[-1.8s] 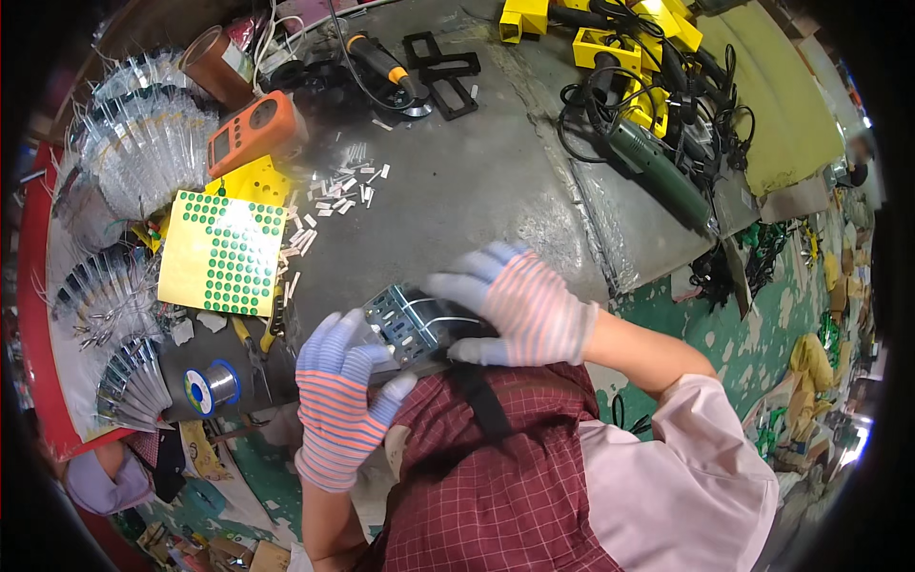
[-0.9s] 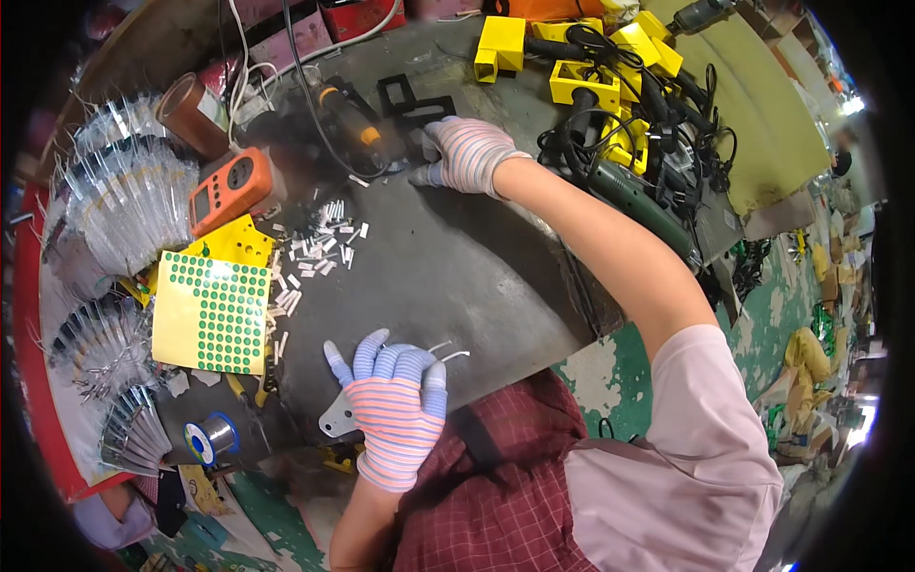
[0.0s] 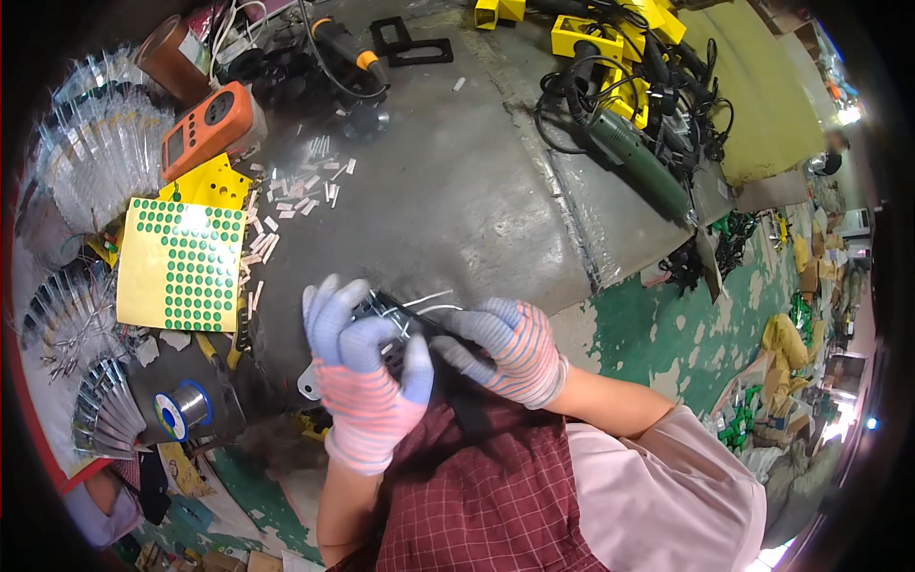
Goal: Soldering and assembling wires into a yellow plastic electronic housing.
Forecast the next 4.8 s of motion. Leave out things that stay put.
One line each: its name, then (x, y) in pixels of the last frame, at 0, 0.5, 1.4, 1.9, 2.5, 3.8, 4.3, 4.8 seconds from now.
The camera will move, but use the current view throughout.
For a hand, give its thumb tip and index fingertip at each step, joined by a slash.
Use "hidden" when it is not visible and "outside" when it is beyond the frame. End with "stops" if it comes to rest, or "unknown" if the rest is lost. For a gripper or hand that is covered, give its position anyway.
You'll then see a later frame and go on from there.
metal heating plate with perforated guard: (375, 326) (391, 337) (391, 339) (391, 340) (359, 340) (348, 352) (346, 343) (359, 363)
black rectangular gasket: (422, 323) (412, 322) (415, 324) (417, 325) (366, 330) (350, 330) (345, 341) hidden
yellow housing with black handle and cord: (669, 24) (669, 24) (671, 26) (686, 11) (495, 256) (393, 304) stops
left hand: (413, 338)/(387, 311) (426, 357)/(387, 297) unknown
right hand: (440, 351)/(445, 323) (432, 365)/(424, 324) (688, 50)/(690, 40) (698, 45)/(710, 32) (535, 226)/(520, 205) (466, 271)/(436, 245) (454, 280)/(425, 254) (523, 269)/(497, 222)

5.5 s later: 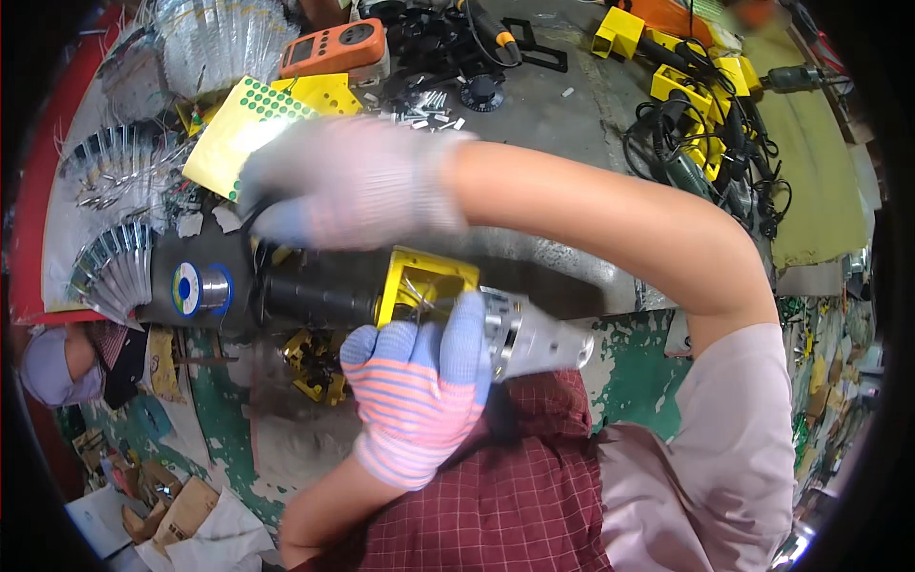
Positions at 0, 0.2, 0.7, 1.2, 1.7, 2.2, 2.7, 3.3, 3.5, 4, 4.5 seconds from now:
metal heating plate with perforated guard: (518, 336) (493, 301) (498, 252) (506, 248) (504, 253) (500, 246) (497, 248) (503, 244) (487, 259) (496, 252) (480, 276)
black rectangular gasket: hidden hidden (457, 249) (457, 253) (458, 258) (451, 263) (447, 255) (452, 257) (454, 263) (454, 262) (459, 279)
yellow housing with black handle and cord: (425, 290) (391, 274) (414, 242) (413, 240) (421, 247) (427, 263) stops
left hand: (460, 348)/(469, 296) (471, 288)/(440, 274) (470, 267)/(444, 229) (471, 268)/(452, 230) (466, 309)/(449, 245) (461, 325)/(446, 245) (452, 319)/(447, 251) (458, 313)/(455, 248) (457, 314)/(454, 249) stops
right hand: (276, 225)/(269, 207) (277, 283)/(263, 262) (535, 285)/(527, 253) (450, 133)/(445, 127) (523, 177)/(516, 168) (497, 313)/(499, 291) (478, 316)/(473, 298) (485, 313)/(483, 284) (496, 211)/(495, 187) (462, 162)/(451, 147) (475, 234)/(481, 224)

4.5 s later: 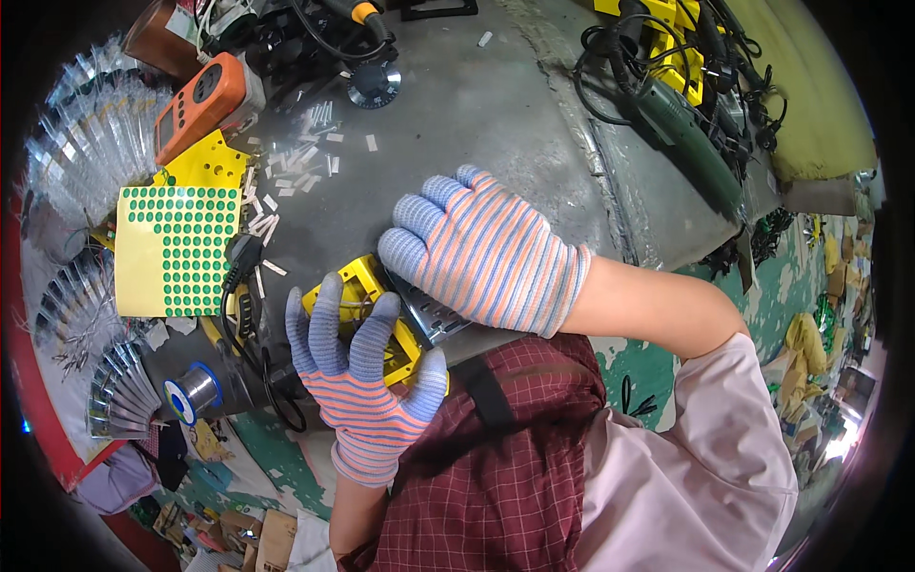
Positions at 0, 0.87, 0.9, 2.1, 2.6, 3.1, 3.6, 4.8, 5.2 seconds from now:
metal heating plate with perforated guard: (433, 315) (446, 274) (450, 274) (448, 272) (449, 273) (448, 272) (450, 276) stops
black rectangular gasket: (412, 323) (392, 309) (395, 309) (397, 307) (399, 308) stops
green electric screwdriver: (689, 146) (688, 136) (686, 136) (604, 229) (597, 228) (594, 230) (598, 237) (572, 171) (574, 173)
left hand: (430, 353)/(386, 301) (415, 351)/(381, 303) (416, 350)/(382, 301) (428, 371)/(380, 300) (430, 370)/(383, 298) (431, 375)/(383, 303) (434, 356)/(383, 292) stops
right hand: (413, 268)/(417, 252) (672, 164)/(679, 118) (692, 164)/(699, 118) (666, 174)/(636, 171) (656, 172)/(621, 163) (655, 173)/(620, 163) (641, 188)/(623, 181) (615, 114)/(594, 117) (615, 112)/(599, 115)

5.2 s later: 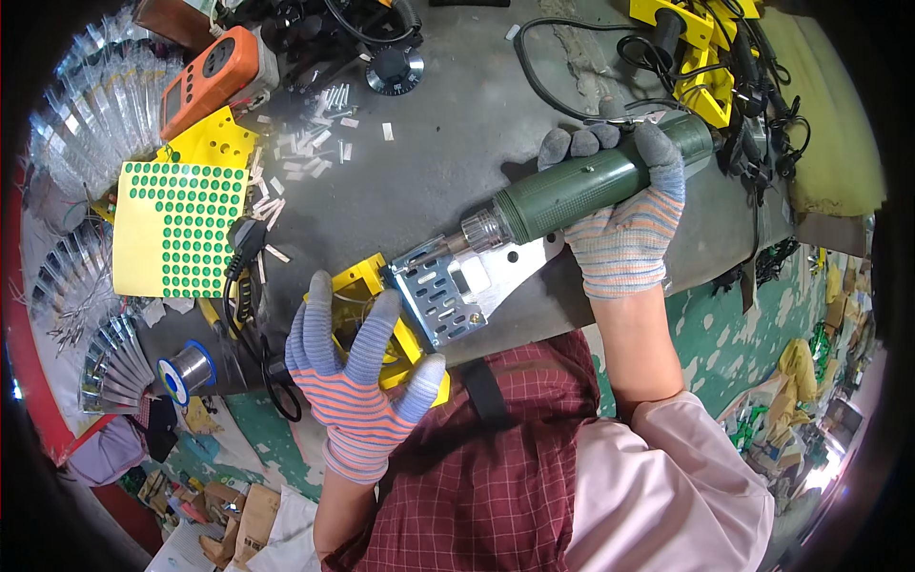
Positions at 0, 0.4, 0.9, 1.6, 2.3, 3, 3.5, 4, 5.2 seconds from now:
black rectangular gasket: (406, 309) (408, 308) (406, 308) (408, 309) (396, 293) (395, 299) (399, 310) (397, 311) (396, 302)
green electric screwdriver: (595, 182) (595, 181) (596, 183) (585, 183) (574, 169) (574, 160) (619, 249) (619, 256) (701, 160)
left hand: (438, 359)/(387, 299) (437, 358)/(388, 297) (437, 358)/(387, 297) (436, 357)/(399, 299) (439, 355)/(412, 296) (428, 346)/(395, 296) (418, 366)/(357, 290) (392, 350)/(354, 290) (330, 372)/(309, 336)
right hand: (645, 126)/(628, 127) (647, 127)/(625, 127) (646, 128)/(628, 132) (623, 125)/(610, 133) (598, 109)/(592, 119) (590, 98)/(582, 92) (681, 196)/(646, 186) (669, 210)/(645, 188) (684, 179)/(689, 123)

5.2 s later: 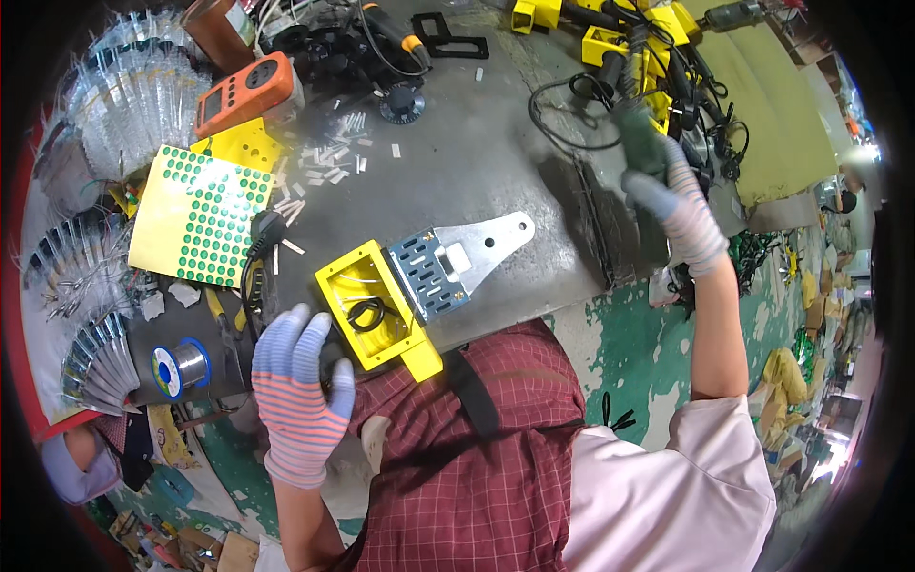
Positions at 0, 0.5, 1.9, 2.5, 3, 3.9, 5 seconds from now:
metal heating plate with perforated guard: (449, 262) (449, 263) (478, 264) (478, 264) (460, 258) stops
black rectangular gasket: (402, 286) (400, 290) (436, 300) (436, 300) (435, 305) (435, 299) (437, 295)
yellow housing with black handle and cord: (367, 306) (356, 305) (400, 318) (400, 318) (412, 333) (418, 337) (405, 322)
small silver screw: hidden hidden (468, 170) (422, 258) (454, 293) hidden (466, 313)
small silver screw: hidden hidden hidden (416, 217) (419, 260) (433, 251) hidden
left hand: (334, 362)/(320, 320) (307, 333)/(304, 310) (305, 178)/(301, 165) (409, 228)/(402, 202) (407, 258)/(414, 257) (423, 267)/(424, 254) (416, 252)/(414, 243)
right hand: (630, 178)/(632, 138) (481, 256)/(485, 202) (468, 179)/(473, 165) (452, 269)/(439, 256) (475, 321)/(468, 309) (472, 332)/(454, 313) (486, 328)/(481, 299)

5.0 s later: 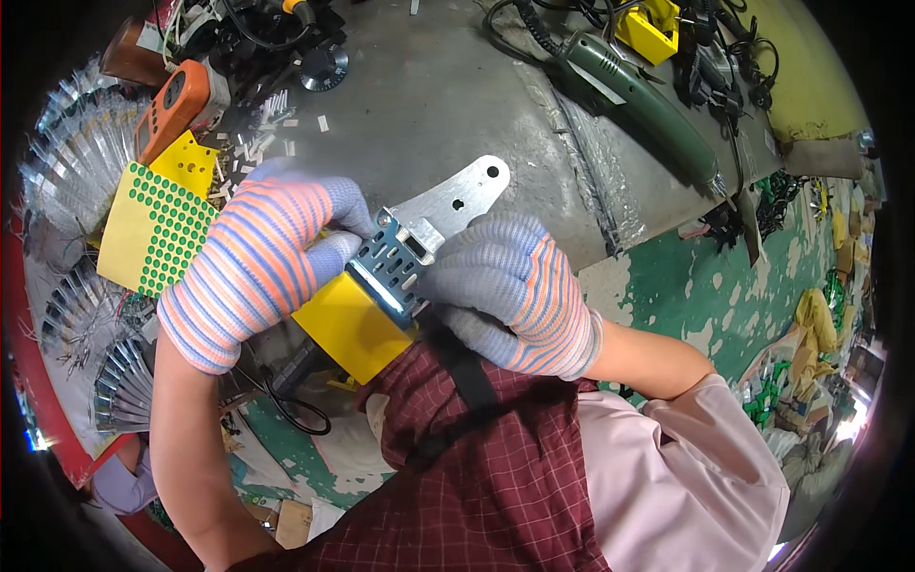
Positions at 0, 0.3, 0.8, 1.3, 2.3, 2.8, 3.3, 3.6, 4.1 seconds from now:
metal heating plate with perforated guard: (417, 240) (417, 243) (423, 236) (419, 239) (422, 238) (428, 243) (439, 243) (439, 248) (435, 265)
black rectangular gasket: (376, 295) (381, 302) (393, 312) (392, 313) (397, 317) (399, 319) (404, 323) (402, 329) (400, 331)
yellow housing with black handle and cord: (352, 325) (357, 333) (374, 340) (381, 340) (382, 341) (383, 347) (389, 351) (388, 355) (383, 348)
green electric screwdriver: (640, 109) (640, 109) (634, 89) (677, 151) (573, 155) (556, 142) (568, 160) (568, 172) (565, 132)
left hand: (350, 244)/(349, 232) (359, 252)/(350, 238) (368, 249)/(357, 240) (352, 249)/(344, 237) (362, 253)/(354, 242) (363, 253)/(350, 244) (372, 253)/(357, 246) (370, 256)/(356, 245) (364, 267)/(359, 235)
right hand: (447, 320)/(433, 290) (449, 317)/(430, 291) (651, 116)/(654, 64) (759, 85)/(678, 36) (643, 68)/(576, 55) (590, 55)/(541, 66) (591, 83)/(570, 91) (592, 96)/(567, 99) (614, 54)/(593, 63)

